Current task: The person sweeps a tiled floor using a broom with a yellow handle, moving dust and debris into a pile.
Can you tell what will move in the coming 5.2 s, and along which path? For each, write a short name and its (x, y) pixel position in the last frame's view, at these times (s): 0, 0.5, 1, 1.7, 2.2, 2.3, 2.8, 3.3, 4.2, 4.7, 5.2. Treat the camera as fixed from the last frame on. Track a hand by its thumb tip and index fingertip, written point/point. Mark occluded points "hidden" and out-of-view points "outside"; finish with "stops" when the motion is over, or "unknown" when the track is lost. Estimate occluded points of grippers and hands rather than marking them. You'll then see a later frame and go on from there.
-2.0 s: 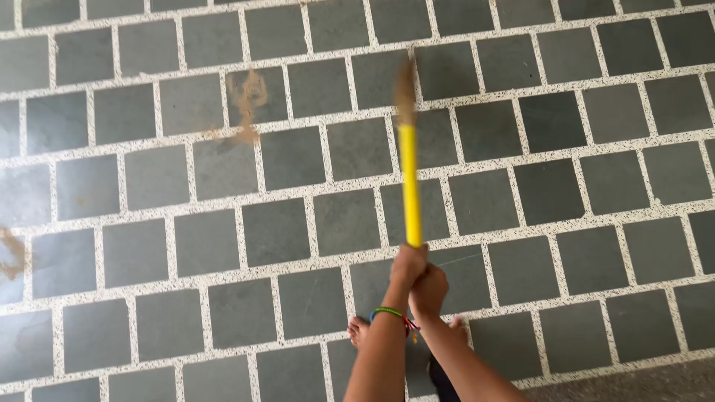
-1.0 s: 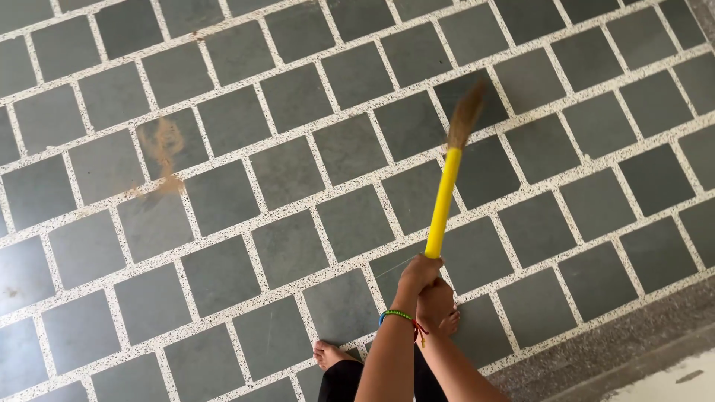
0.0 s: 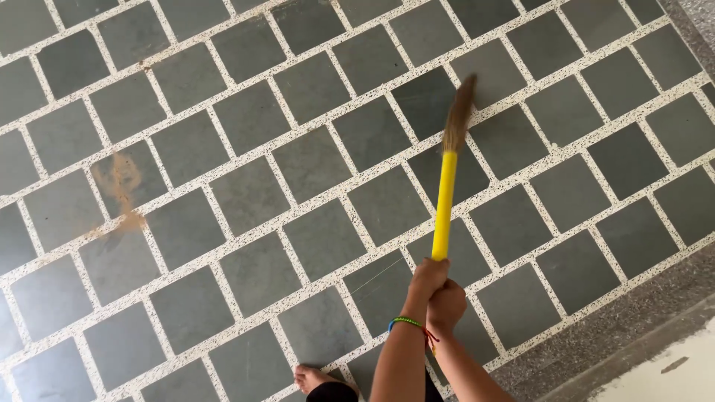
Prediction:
grass broom with yellow handle: (446, 192) (366, 178) (491, 192) (424, 152) (451, 170) (419, 167) (394, 172) (377, 180) (402, 175) (366, 150) (425, 152)
left hand: (446, 259)/(433, 267) (407, 241)/(397, 252) (478, 261)/(460, 261) (456, 223)/(435, 231) (449, 236)/(435, 243) (427, 235)/(415, 243) (423, 248)/(406, 254) (394, 245)/(383, 254) (409, 243)/(394, 250) (409, 216)/(396, 226) (431, 219)/(415, 227)
right hand: (430, 282)/(427, 290) (403, 276)/(409, 277) (463, 273)/(459, 278) (455, 251)/(457, 259) (443, 259)/(437, 263) (420, 257)/(419, 265) (416, 276)/(419, 280) (382, 267)/(388, 274) (398, 261)/(399, 269) (407, 242)/(413, 244) (424, 234)/(421, 243)

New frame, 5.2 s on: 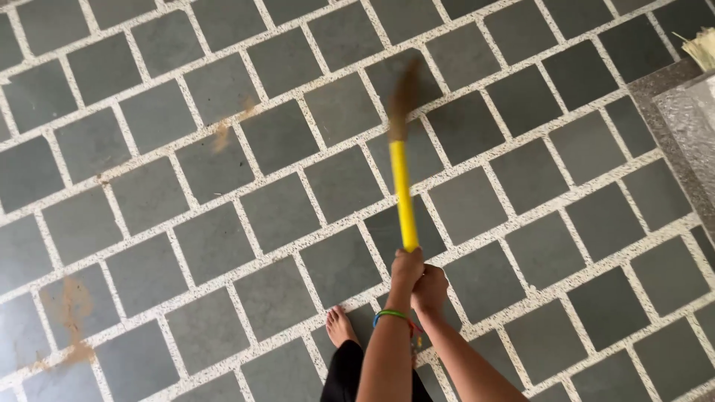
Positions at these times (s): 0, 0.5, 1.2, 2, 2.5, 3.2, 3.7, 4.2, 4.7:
grass broom with yellow handle: (401, 180) (327, 169) (382, 164) (441, 149) (376, 111) (439, 109) (431, 67) (463, 81) (398, 52)
left hand: (417, 246)/(403, 253) (384, 228)/(373, 238) (401, 228)/(389, 236) (426, 212)/(410, 213) (416, 178)/(403, 187) (439, 178)/(424, 188) (456, 145)/(442, 156) (460, 149)/(446, 160) (434, 128)/(424, 140)
right hand: (411, 271)/(410, 280) (382, 257)/(392, 259) (390, 252)/(394, 258) (411, 231)/(412, 235) (413, 205)/(422, 204) (430, 189)/(435, 194) (447, 168)/(448, 170) (450, 164)/(455, 167) (431, 141)/(441, 139)

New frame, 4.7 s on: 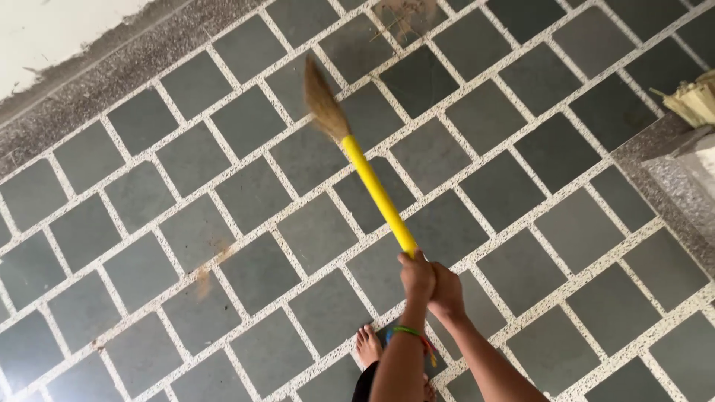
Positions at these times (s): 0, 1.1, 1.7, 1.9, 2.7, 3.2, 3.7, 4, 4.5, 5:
grass broom with yellow handle: (370, 180) (349, 188) (350, 218) (327, 241) (308, 302) (349, 272) (261, 315) (361, 283) (326, 323) (375, 295)
left hand: (419, 250)/(412, 257) (363, 247)/(364, 259) (350, 254)/(338, 246) (358, 273)/(345, 258) (316, 348)/(300, 330) (298, 363)/(281, 342) (286, 376)/(271, 354) (311, 372)/(298, 349) (321, 366)/(308, 344) (342, 360)/(329, 336)
right hand: (412, 282)/(424, 276) (386, 268)/(392, 265) (388, 309)/(393, 295) (391, 322)/(393, 309) (362, 396)/(364, 376) (371, 363)/(376, 354) (325, 397)/(330, 381) (381, 388)/(386, 375) outside outside/(407, 391)

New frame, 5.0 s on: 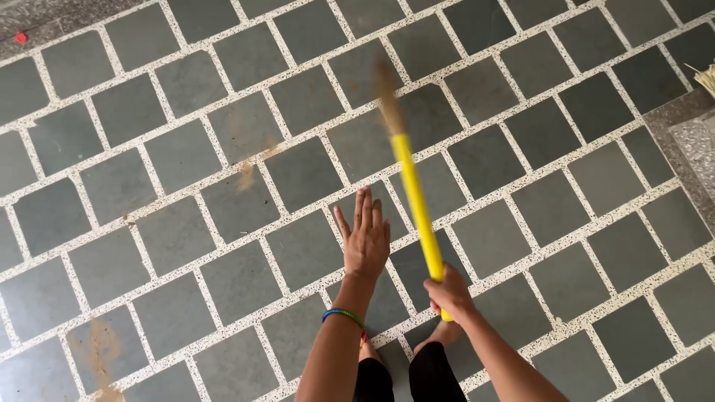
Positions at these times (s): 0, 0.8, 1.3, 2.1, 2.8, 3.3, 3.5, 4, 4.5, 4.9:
grass broom with yellow handle: (411, 182) (398, 179) (460, 197) (577, 166) (518, 98) (528, 92) (456, 75) (531, 34) (444, 41) (481, 13)
left hand: (386, 221)/(374, 199) (393, 225)/(396, 197) (424, 218)/(430, 190) (498, 176)/(505, 151) (520, 113)/(530, 87) (513, 78)/(522, 52) (492, 66)/(499, 38) (489, 49)/(494, 23) (490, 40)/(493, 13) (492, 38)/(495, 12)
right hand: (429, 282)/(432, 271) (424, 278)/(426, 269) (455, 285)/(459, 275) (531, 231)/(534, 232) (533, 194)/(534, 185) (514, 174)/(516, 169) (481, 159)/(480, 153) (513, 118)/(518, 117) (478, 119)/(475, 115) (513, 106)/(510, 102)

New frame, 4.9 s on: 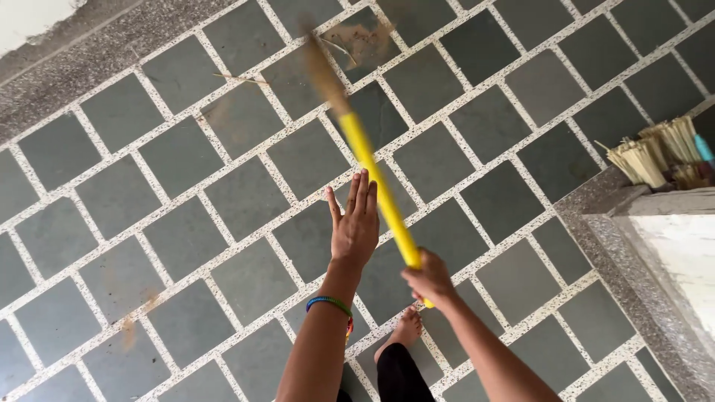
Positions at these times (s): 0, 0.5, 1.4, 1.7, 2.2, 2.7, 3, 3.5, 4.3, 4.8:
grass broom with yellow handle: (368, 162) (406, 176) (475, 151) (483, 165) (369, 148) (433, 138) (350, 142) (499, 151) (436, 137) (574, 152)
left hand: (371, 211)/(370, 183) (371, 204)/(369, 178) (421, 182)/(425, 154) (433, 171)/(442, 142) (406, 160)/(411, 131) (406, 151)/(410, 123) (379, 149)/(381, 119) (434, 161)/(436, 131) (476, 150)/(476, 121) (481, 145)/(487, 116)
right hand: (407, 273)/(407, 261) (415, 268)/(418, 261) (475, 257)/(479, 252) (469, 250)/(473, 247) (442, 249)/(437, 239) (440, 227)/(442, 221) (407, 231)/(405, 219) (473, 242)/(479, 238) (484, 236)/(481, 226) (526, 210)/(529, 210)

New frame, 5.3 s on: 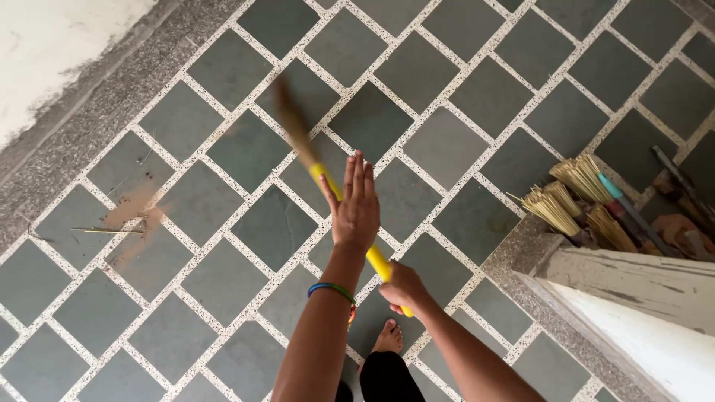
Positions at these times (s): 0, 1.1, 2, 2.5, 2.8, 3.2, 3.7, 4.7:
grass broom with yellow handle: (332, 194) (272, 177) (323, 160) (337, 129) (294, 153) (187, 214) (263, 168) (305, 159)
left hand: (369, 194)/(365, 163) (264, 180)/(257, 150) (265, 175)/(262, 144) (279, 179)/(279, 148) (213, 203)/(204, 174) (191, 216)/(178, 182) (185, 214)/(170, 185) (208, 205)/(183, 178)
right hand: (385, 287)/(385, 275) (330, 253)/(332, 245) (344, 251)/(347, 242) (348, 224)/(355, 217) (316, 240)/(321, 235) (266, 285)/(269, 272) (295, 252)/(298, 249) (331, 245)/(336, 242)

